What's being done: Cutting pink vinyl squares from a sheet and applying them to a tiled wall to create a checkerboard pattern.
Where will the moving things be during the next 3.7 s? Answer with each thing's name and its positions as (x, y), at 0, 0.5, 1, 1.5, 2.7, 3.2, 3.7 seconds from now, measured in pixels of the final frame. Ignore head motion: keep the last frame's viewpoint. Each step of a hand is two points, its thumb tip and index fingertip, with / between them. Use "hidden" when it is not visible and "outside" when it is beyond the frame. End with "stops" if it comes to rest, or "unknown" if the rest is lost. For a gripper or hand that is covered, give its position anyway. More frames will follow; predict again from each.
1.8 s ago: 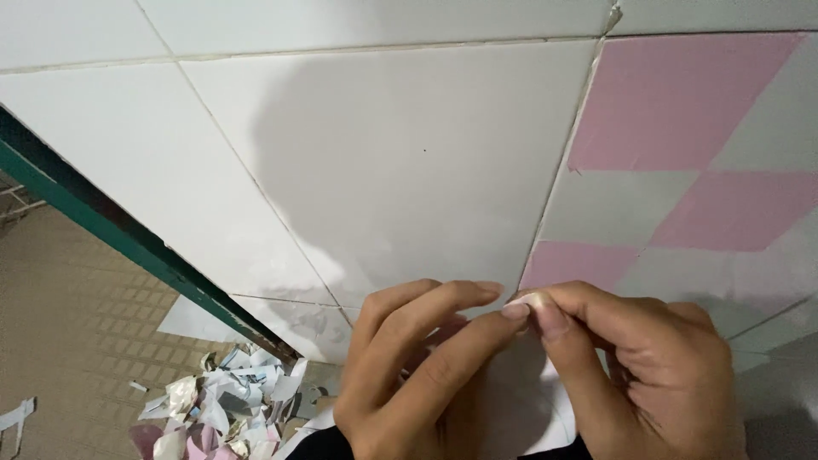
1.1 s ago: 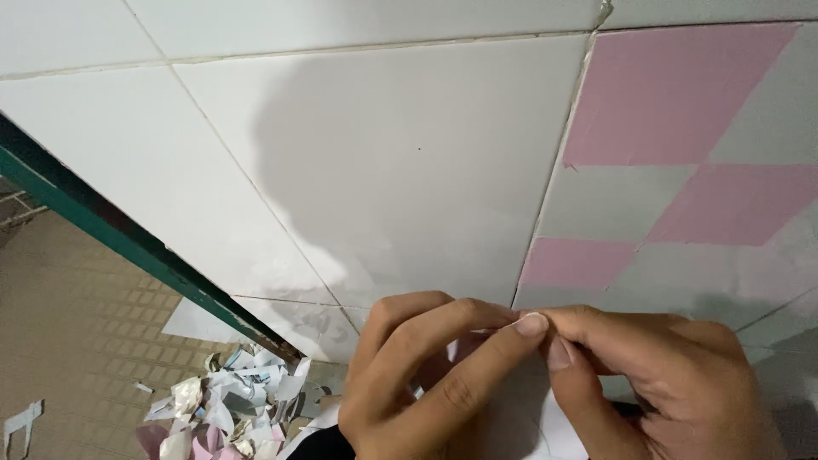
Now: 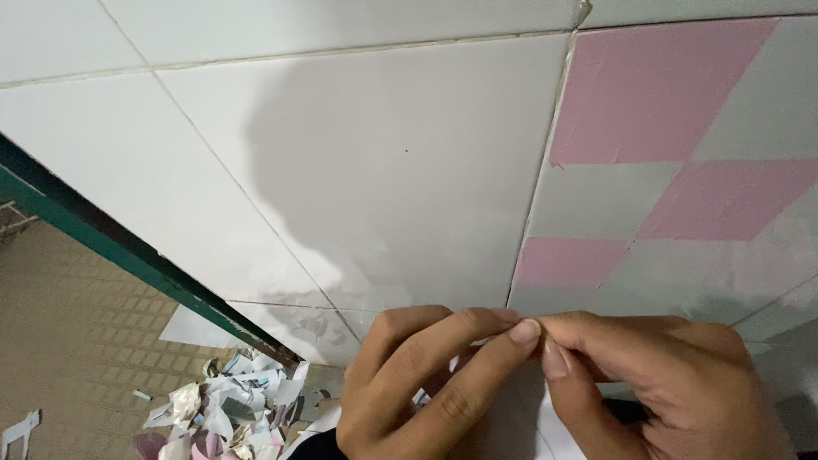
right hand: (546, 338)/(535, 349) (553, 335)/(554, 382) (551, 342)/(535, 357) (553, 334)/(546, 370) (547, 333)/(523, 342) (555, 334)/(556, 384) (563, 327)/(535, 353)

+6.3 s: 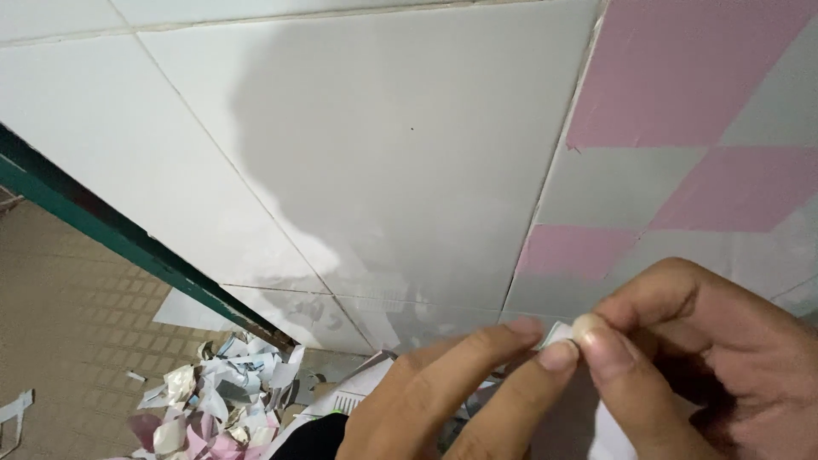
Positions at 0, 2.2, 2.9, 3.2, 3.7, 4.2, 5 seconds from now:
vinyl piece with white paper backing: (573, 415) (590, 435) (489, 346) (503, 326) (520, 394) (536, 416) (516, 417)
left hand: (572, 348)/(567, 339) (567, 353)/(571, 363) (459, 286)/(475, 300) (461, 278)/(441, 263) (489, 311)/(496, 343) (537, 342)/(526, 346) (504, 314)/(514, 345)

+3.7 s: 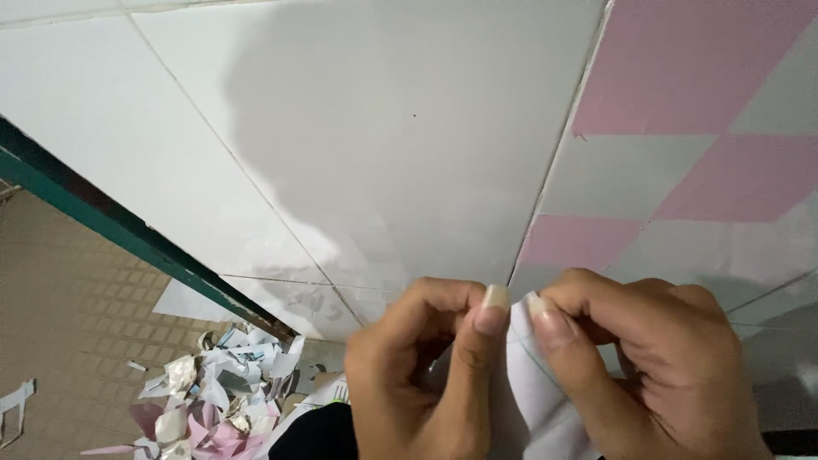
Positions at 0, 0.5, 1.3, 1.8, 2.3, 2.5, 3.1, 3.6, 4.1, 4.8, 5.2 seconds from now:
vinyl piece with white paper backing: (527, 383) (544, 405) (524, 406) (517, 410) (528, 397) (532, 399) (530, 417) (530, 422) (530, 427) (538, 436) (540, 441)
left hand: (495, 299)/(502, 332) (546, 331)/(535, 334) (513, 301)/(523, 333) (520, 315)/(518, 333) (497, 309)/(503, 324) (504, 317)/(506, 321) (535, 331)/(533, 320) (545, 338)/(542, 334) (554, 364)/(542, 347) (535, 351)/(552, 358) (547, 340)/(554, 367)
right hand: (541, 309)/(563, 365) (565, 323)/(545, 373) (560, 340)/(509, 340) (541, 342)/(494, 345) (540, 339)/(564, 360) (543, 341)/(555, 348) (545, 335)/(565, 372) (546, 347)/(569, 385) (544, 351)/(572, 403) (560, 344)/(609, 420) (574, 363)/(611, 419)

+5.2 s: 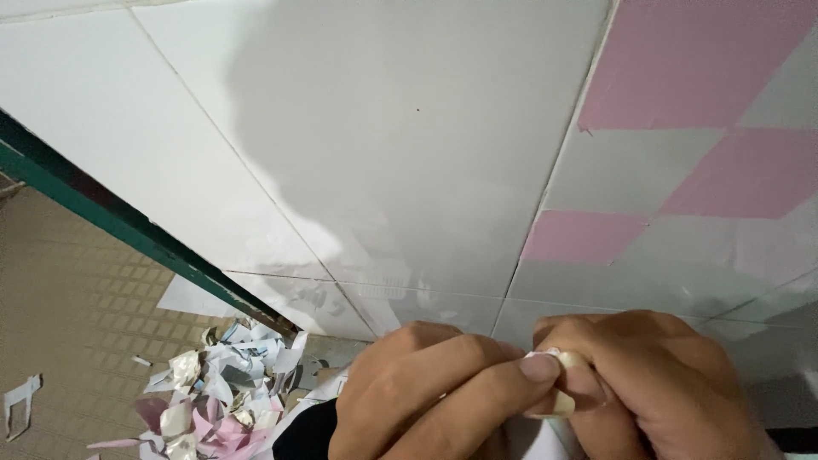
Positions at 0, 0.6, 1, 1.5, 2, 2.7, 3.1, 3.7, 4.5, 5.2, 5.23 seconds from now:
vinyl piece with white paper backing: (542, 438) (549, 442) (558, 446) (554, 385) (578, 452) (581, 453) (594, 452) (592, 452) (586, 451) stops
left hand: (549, 336)/(556, 363) (530, 349)/(566, 362) (556, 362)/(564, 362) (561, 381)/(573, 383) (570, 376)/(582, 364) (563, 373)/(575, 369) (566, 386)/(576, 383) (554, 384)/(573, 376) (570, 380)/(575, 379) (561, 374)/(575, 372) (558, 374)/(575, 372)
right hand: (576, 359)/(613, 416) (597, 373)/(627, 416) (576, 382)/(577, 423) (582, 390)/(606, 428) (589, 374)/(629, 431) (582, 375)/(612, 441) (569, 379)/(623, 432) (576, 383)/(623, 434) (586, 382)/(626, 431) stops

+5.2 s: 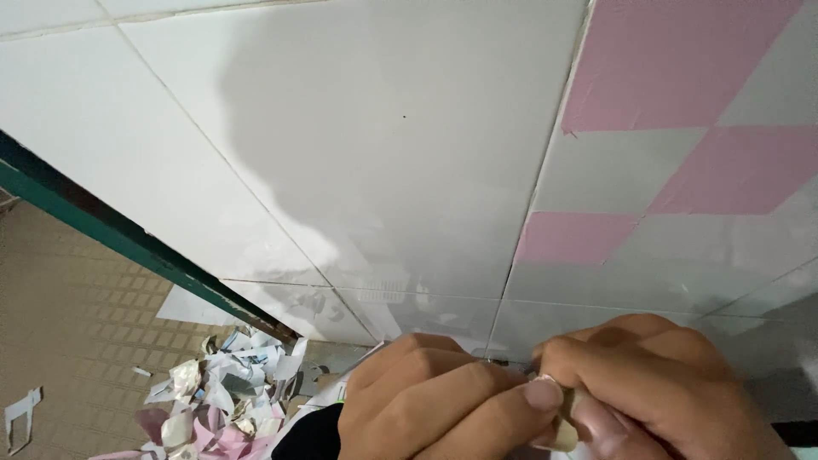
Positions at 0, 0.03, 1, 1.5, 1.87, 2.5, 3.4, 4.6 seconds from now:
vinyl piece with white paper backing: (567, 455) (568, 455) (568, 455) (568, 455) (568, 455) (572, 457) (507, 424) (522, 442)
left hand: (541, 378)/(554, 376) (538, 378)/(555, 376) (540, 379)/(555, 382) (535, 374)/(544, 377) (537, 379)/(549, 382) (532, 381)/(554, 393) (491, 352)/(485, 362) (537, 366)/(541, 377)
right hand: (571, 386)/(606, 432) (574, 386)/(607, 432) (569, 381)/(605, 428) (565, 379)/(601, 431) (567, 378)/(615, 429) (567, 381)/(610, 423) (518, 408)/(534, 412) (529, 402)/(561, 420)

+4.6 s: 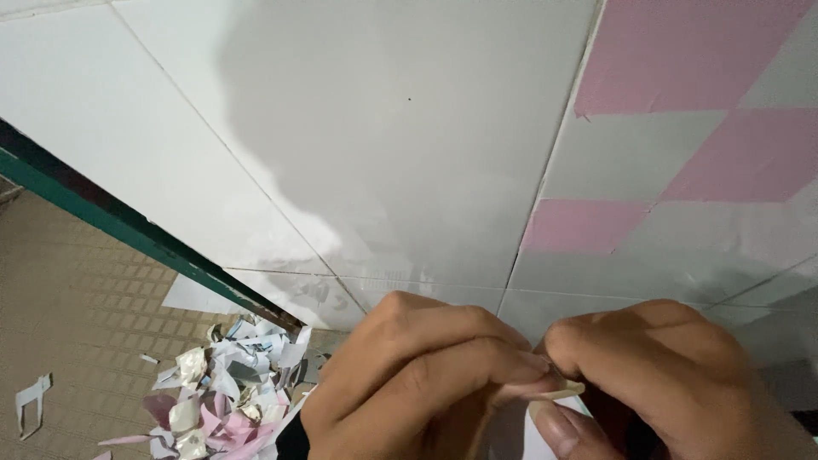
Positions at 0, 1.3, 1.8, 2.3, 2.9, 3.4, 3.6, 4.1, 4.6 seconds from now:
vinyl piece with white paper backing: (532, 432) (550, 439) (550, 439) (542, 435) (577, 394) stops
left hand: (553, 354)/(556, 366) (571, 375)/(572, 378) (557, 365)/(570, 370) (536, 354)/(546, 371) (593, 407)/(586, 399) (575, 399)/(585, 389) (577, 399)/(586, 388) (584, 387)/(588, 386) (581, 372)/(591, 387)
right hand: (537, 391)/(570, 409) (559, 385)/(606, 417) (558, 385)/(618, 418) (552, 387)/(572, 419) (575, 386)/(602, 424) (578, 389)/(612, 430) (579, 391)/(616, 432) (583, 395)/(630, 435) (584, 397)/(624, 434)

